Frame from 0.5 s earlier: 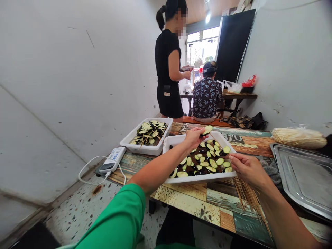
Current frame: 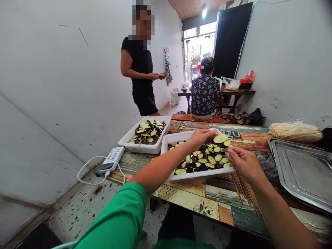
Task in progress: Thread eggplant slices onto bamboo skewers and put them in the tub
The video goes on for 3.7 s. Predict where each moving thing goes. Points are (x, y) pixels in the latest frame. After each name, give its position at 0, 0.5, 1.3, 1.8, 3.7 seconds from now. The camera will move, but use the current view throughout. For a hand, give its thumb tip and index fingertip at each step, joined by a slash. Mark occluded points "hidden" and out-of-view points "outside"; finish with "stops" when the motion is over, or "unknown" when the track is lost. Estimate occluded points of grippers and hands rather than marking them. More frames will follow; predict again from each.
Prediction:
bamboo skewer: (224, 142) (225, 141) (216, 144) stops
large eggplant slice: (220, 138) (222, 139) (216, 144) stops
right hand: (226, 149)/(221, 151) (226, 149)/(222, 151) (224, 155)/(220, 158) stops

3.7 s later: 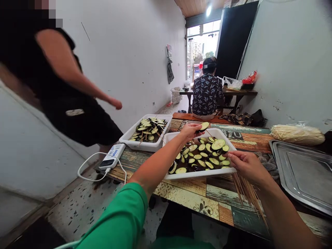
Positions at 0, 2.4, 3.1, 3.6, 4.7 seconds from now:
bamboo skewer: (219, 142) (231, 131) (220, 143) (214, 143) (216, 143)
small eggplant slice: (225, 148) (235, 132) (224, 140) (219, 144) (220, 143)
large eggplant slice: (218, 144) (229, 127) (217, 136) (212, 140) (214, 139)
oval eggplant slice: (204, 127) (228, 119) (212, 130) (207, 134) (210, 132)
small eggplant slice: hidden hidden (205, 128) (199, 122) (204, 124)
left hand: (204, 126)/(203, 126) (211, 154)/(211, 151) (204, 128)/(203, 128) (196, 123)/(198, 123) (202, 125)/(202, 125)
right hand: (226, 154)/(222, 157) (235, 146)/(229, 146) (230, 153)/(225, 155) (226, 156)/(221, 159) (226, 155)/(221, 158)

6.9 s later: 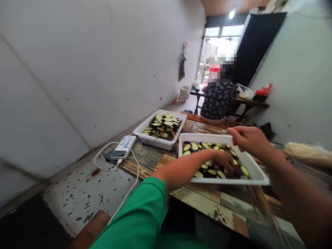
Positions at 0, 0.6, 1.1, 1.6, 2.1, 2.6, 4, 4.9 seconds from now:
bamboo skewer: hidden (256, 197) (250, 158) (242, 156) (240, 153) (238, 152) (246, 146) (256, 147)
oval eggplant slice: hidden hidden (227, 141) (236, 149) (224, 134) (226, 134) (245, 143) (260, 152)
right hand: (227, 133)/(230, 142) (259, 187)/(259, 189) (263, 168)/(258, 169) (242, 160)/(238, 156) (248, 164)/(241, 156) (245, 164)/(237, 157) (249, 158)/(242, 161) (257, 157)/(250, 159)

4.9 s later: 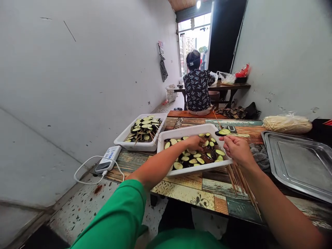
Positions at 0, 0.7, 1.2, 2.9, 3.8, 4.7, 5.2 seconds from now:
bamboo skewer: (220, 128) (212, 138) (212, 140) (218, 136) (211, 140) stops
oval eggplant slice: (224, 132) (217, 143) (217, 143) (219, 137) (216, 144) stops
large eggplant slice: hidden (195, 126) (195, 125) (214, 132) (209, 139) stops
left hand: (204, 149)/(205, 145) (193, 125)/(194, 125) (194, 125)/(196, 124) (201, 148)/(204, 148) (193, 126)/(196, 127) (195, 126)/(199, 125) (198, 127)/(201, 126)
right hand: (221, 137)/(219, 140) (220, 149)/(218, 156) (219, 150)/(217, 156) (220, 143)/(216, 148) (218, 151)/(217, 157) stops

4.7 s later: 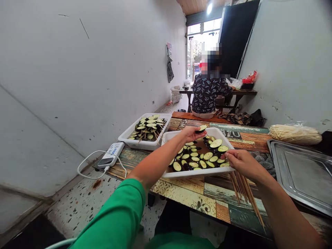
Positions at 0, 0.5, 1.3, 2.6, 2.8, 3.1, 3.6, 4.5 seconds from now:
bamboo skewer: (217, 144) (218, 144) (224, 138) (217, 142) stops
oval eggplant slice: (223, 149) (223, 148) (226, 141) (223, 146) stops
large eggplant slice: (216, 143) (216, 143) (221, 135) (216, 141) stops
oval eggplant slice: (202, 128) (205, 130) (218, 130) (210, 136) stops
small eggplant slice: hidden hidden hidden (199, 125) (199, 125) (199, 124) (199, 125) (205, 126)
left hand: (200, 129)/(204, 128) (203, 130)/(206, 129) (193, 140)/(193, 137) (196, 125)/(198, 125) (196, 125)/(199, 125) (196, 125)/(198, 124) (196, 125)/(198, 125) (204, 127)/(202, 127)
right hand: (224, 155)/(222, 162) (224, 155)/(221, 161) (227, 147)/(223, 151) (224, 152)/(223, 158) stops

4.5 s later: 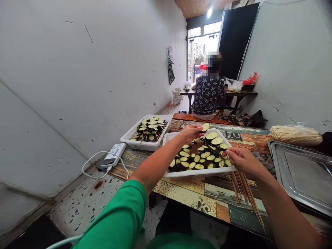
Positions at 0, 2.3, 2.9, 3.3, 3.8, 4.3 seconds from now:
bamboo skewer: hidden hidden (235, 182) (246, 162) (216, 141) (217, 140)
left hand: (204, 128)/(203, 129) (215, 163)/(217, 159) (203, 153)/(208, 151) (203, 142)/(201, 144) (204, 132)/(206, 129) (202, 128)/(202, 129)
right hand: (224, 151)/(223, 158) (168, 121)/(172, 126) (238, 177)/(240, 178) (252, 162)/(252, 169) (224, 152)/(219, 150) (225, 150)/(218, 145)

